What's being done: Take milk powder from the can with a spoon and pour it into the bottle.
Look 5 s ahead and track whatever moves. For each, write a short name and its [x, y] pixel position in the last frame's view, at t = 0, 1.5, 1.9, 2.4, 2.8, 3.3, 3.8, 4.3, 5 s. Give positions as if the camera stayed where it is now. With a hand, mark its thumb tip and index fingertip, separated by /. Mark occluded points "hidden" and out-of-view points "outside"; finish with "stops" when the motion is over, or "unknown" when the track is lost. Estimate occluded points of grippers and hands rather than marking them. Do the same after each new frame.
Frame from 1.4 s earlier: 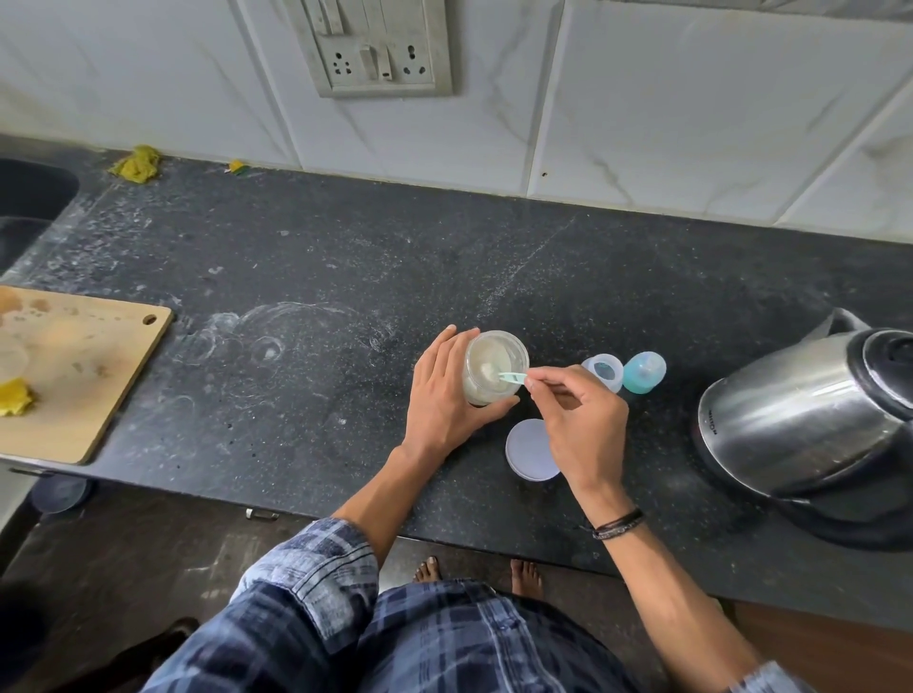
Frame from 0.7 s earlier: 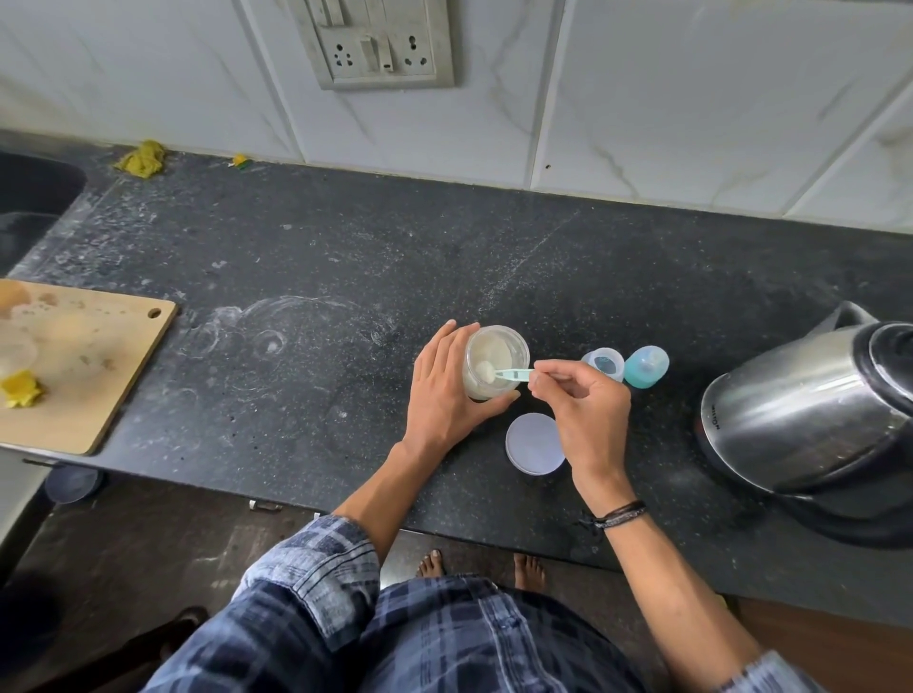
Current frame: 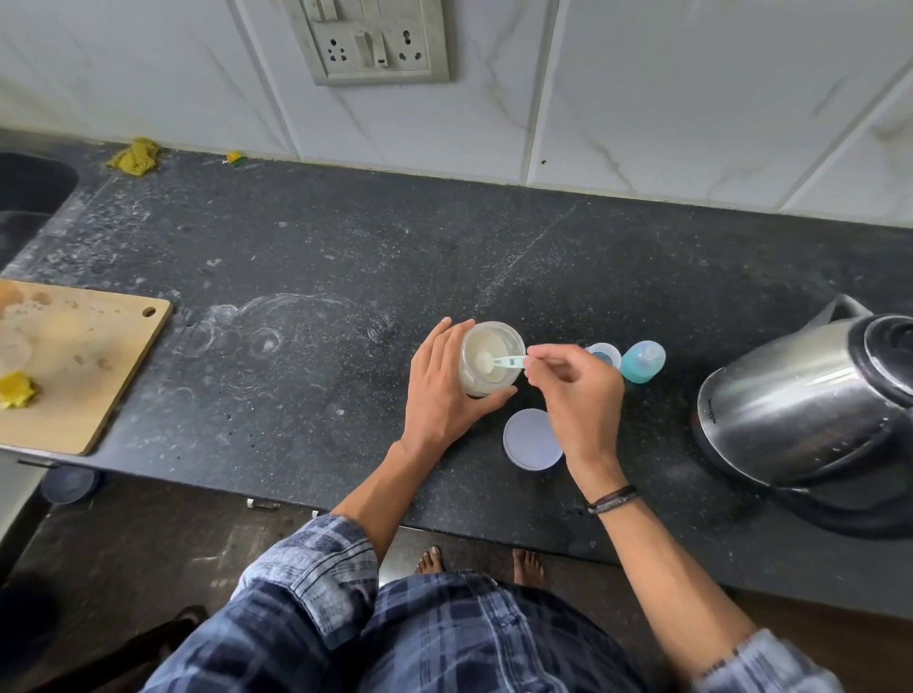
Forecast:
mint green measuring spoon: [506, 361] [496, 362] [490, 363] [502, 348] [503, 351] [518, 337] [559, 336] [632, 341] [639, 356]
clear milk powder jar: [489, 359] [485, 354] [485, 354] [484, 356] [482, 355] [474, 347] stops
small clear baby bottle: [603, 354] [603, 354] [603, 354] [603, 354] [603, 354] [603, 354] [603, 354] [603, 354] [621, 374]
left hand: [512, 386]/[466, 327] [510, 383]/[462, 324] [509, 384]/[461, 325] [509, 384]/[458, 324] [508, 382]/[458, 324] [505, 370]/[458, 317] [508, 383]/[421, 326] [588, 403]/[545, 350] [617, 386]/[589, 341]
right hand: [532, 366]/[529, 355] [518, 357]/[518, 356] [509, 357]/[510, 356] [533, 344]/[535, 338] [538, 356]/[538, 342] [549, 351]/[550, 344] [594, 355]/[593, 350] [668, 361]/[665, 354] [669, 369]/[675, 360]

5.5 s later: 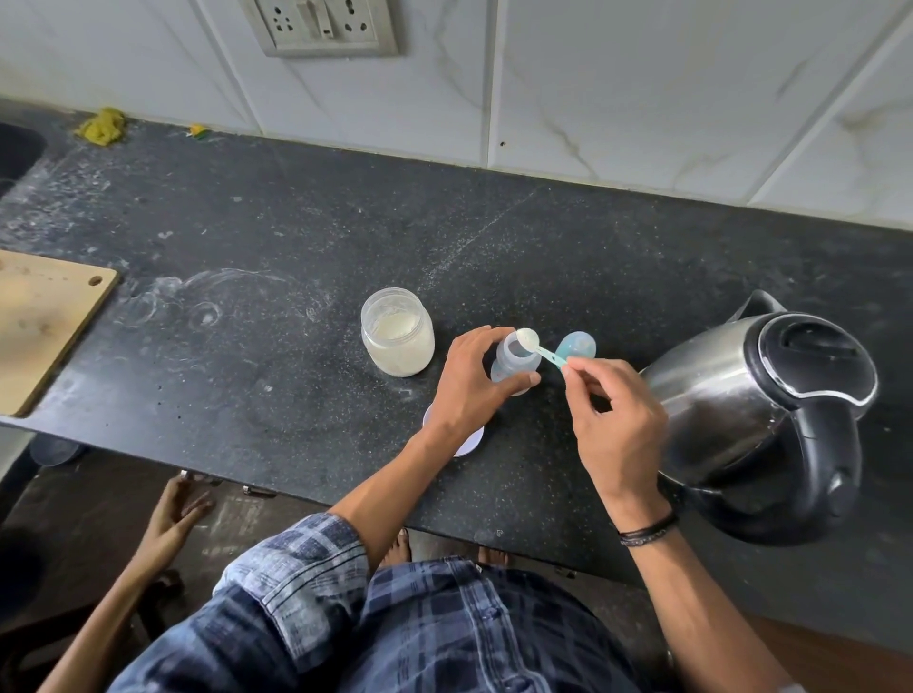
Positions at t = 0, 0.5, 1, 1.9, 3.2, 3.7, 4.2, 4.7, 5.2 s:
mint green measuring spoon: [546, 353] [538, 356] [535, 358] [536, 360] [539, 360] [556, 355] [567, 356] [556, 377] [475, 332]
left hand: [535, 375]/[518, 335] [535, 377]/[516, 334] [535, 376]/[515, 333] [537, 376]/[520, 338] [539, 375]/[521, 337] [537, 378]/[518, 341] [541, 388]/[511, 327] [463, 330]/[474, 277] [369, 312]/[378, 278]
right hand: [575, 368]/[580, 359] [568, 381]/[565, 369] [566, 380]/[559, 370] [560, 385]/[557, 374] [560, 387]/[558, 374] [572, 381]/[576, 370] [581, 387]/[587, 379] [570, 408]/[578, 398] [490, 350]/[490, 340]

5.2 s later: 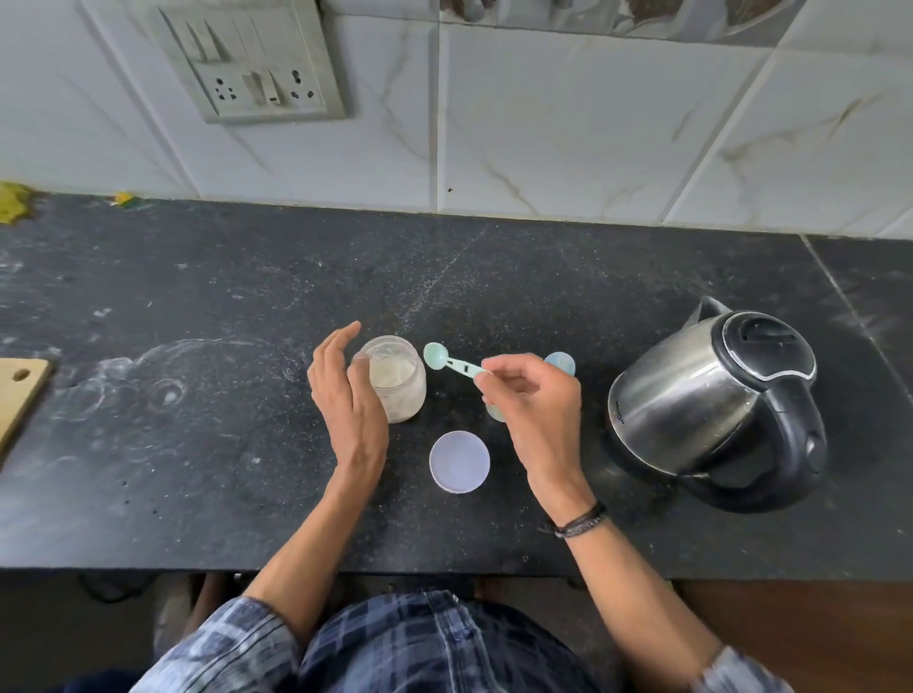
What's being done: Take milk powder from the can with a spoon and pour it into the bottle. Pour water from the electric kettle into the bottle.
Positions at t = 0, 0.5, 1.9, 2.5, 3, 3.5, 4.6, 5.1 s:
mint green measuring spoon: [455, 363] [395, 360] [388, 384] [388, 384] [388, 384] [388, 384] hidden hidden
small clear baby bottle: [495, 409] [495, 409] [495, 409] [495, 409] [502, 383] stops
steel electric kettle: [712, 397] [712, 397] [712, 397] [706, 391] [699, 398] [674, 407] [637, 375] [633, 364]
left hand: [352, 361]/[355, 326] [339, 368]/[341, 336] [515, 428]/[512, 395] [543, 407]/[503, 355] [521, 398]/[485, 348] [518, 398]/[497, 358] stops
right hand: [482, 379]/[482, 369] [401, 347]/[398, 344] [688, 425]/[686, 420] [761, 426]/[786, 413] [757, 394]/[797, 390] [715, 388]/[741, 354] [607, 335]/[606, 298] [585, 327]/[579, 282]

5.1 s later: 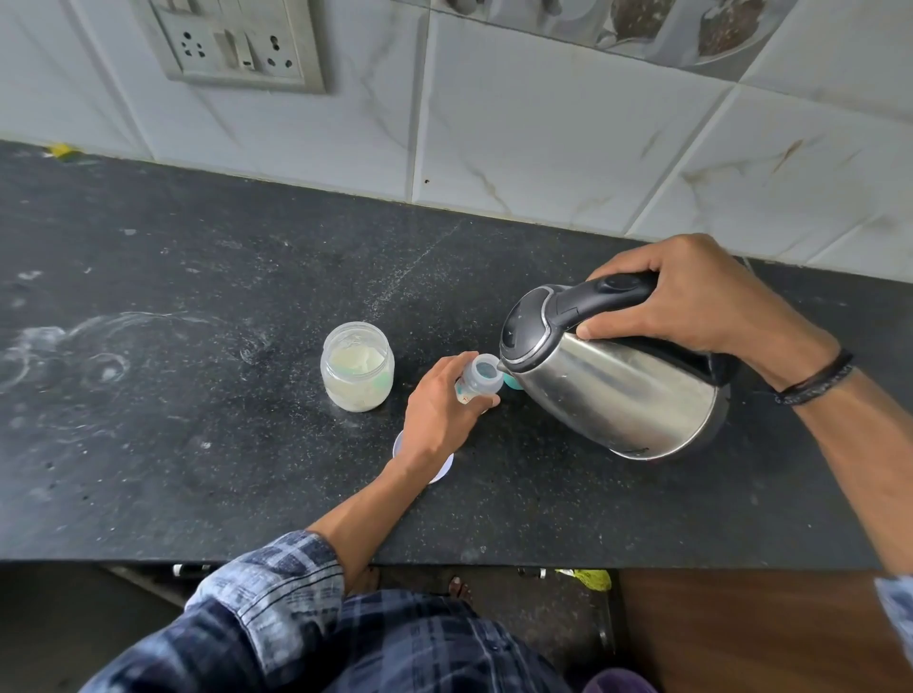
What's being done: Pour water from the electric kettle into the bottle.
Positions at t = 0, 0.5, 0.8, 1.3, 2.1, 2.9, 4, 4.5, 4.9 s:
steel electric kettle: [615, 367] [610, 359] [607, 355] [613, 351] [640, 343] [647, 334] [662, 323] [667, 320] [671, 316]
right hand: [578, 329]/[575, 286] [571, 321]/[565, 287] [565, 318]/[558, 284] [572, 315]/[563, 284] [597, 308]/[593, 271] [602, 299]/[594, 252] [616, 287]/[606, 230] stops

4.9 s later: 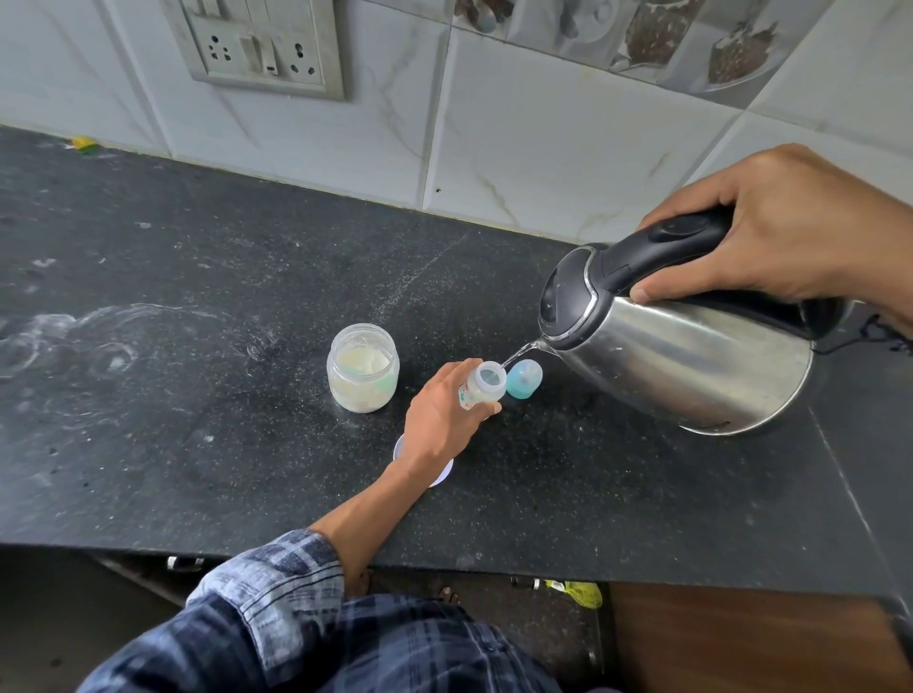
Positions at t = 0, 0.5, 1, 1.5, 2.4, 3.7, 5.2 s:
steel electric kettle: [678, 330] [682, 326] [683, 326] [690, 326] [704, 320] [702, 323] [708, 316]
right hand: [629, 295]/[617, 240] [634, 277]/[617, 222] [630, 280]/[614, 227] [639, 279]/[619, 231] [651, 270]/[631, 225] [648, 272]/[635, 234] [657, 261]/[646, 222]

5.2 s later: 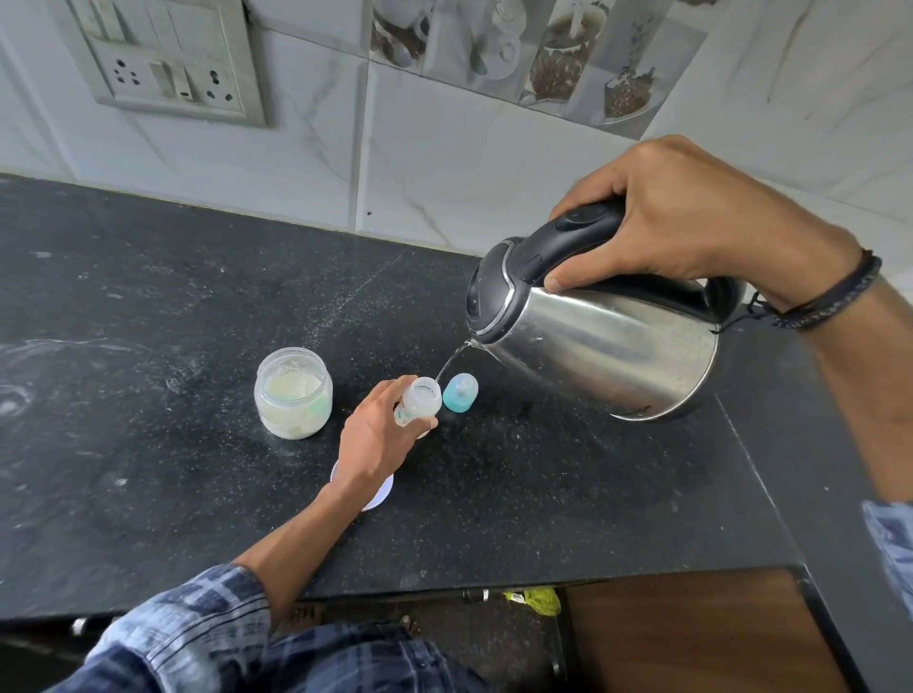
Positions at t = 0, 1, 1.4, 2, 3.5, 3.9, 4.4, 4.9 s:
steel electric kettle: [593, 321] [589, 319] [589, 321] [577, 326] [586, 396] [598, 400] [603, 412] [604, 412]
right hand: [543, 274]/[538, 240] [537, 273]/[528, 240] [537, 274]/[529, 239] [528, 282]/[519, 243] [627, 375]/[649, 372] [637, 397]/[659, 397] [639, 427]/[665, 428] [637, 437]/[695, 449]

